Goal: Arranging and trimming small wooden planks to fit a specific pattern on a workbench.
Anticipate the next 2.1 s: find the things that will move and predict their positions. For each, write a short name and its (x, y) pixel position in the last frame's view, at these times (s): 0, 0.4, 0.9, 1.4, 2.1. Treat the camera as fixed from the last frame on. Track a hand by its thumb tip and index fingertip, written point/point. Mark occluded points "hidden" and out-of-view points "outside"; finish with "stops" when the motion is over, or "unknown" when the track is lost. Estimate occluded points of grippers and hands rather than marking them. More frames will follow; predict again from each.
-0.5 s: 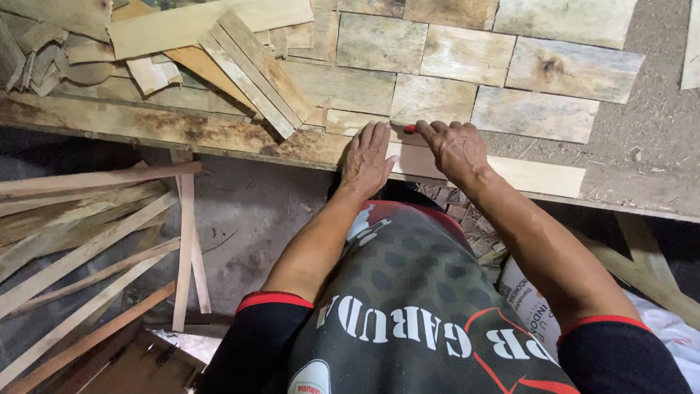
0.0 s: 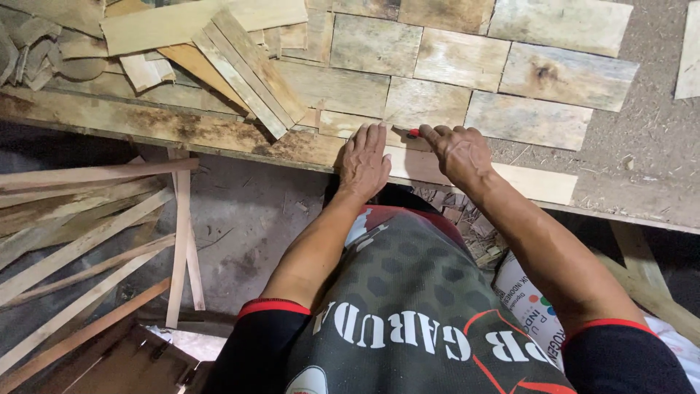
red utility knife: (415, 134) (421, 135) (445, 134) (495, 138) (426, 117)
right hand: (446, 140)/(424, 127) (453, 143)/(428, 126) (481, 135)/(458, 128) (493, 158)/(495, 151) (422, 124)/(433, 125)

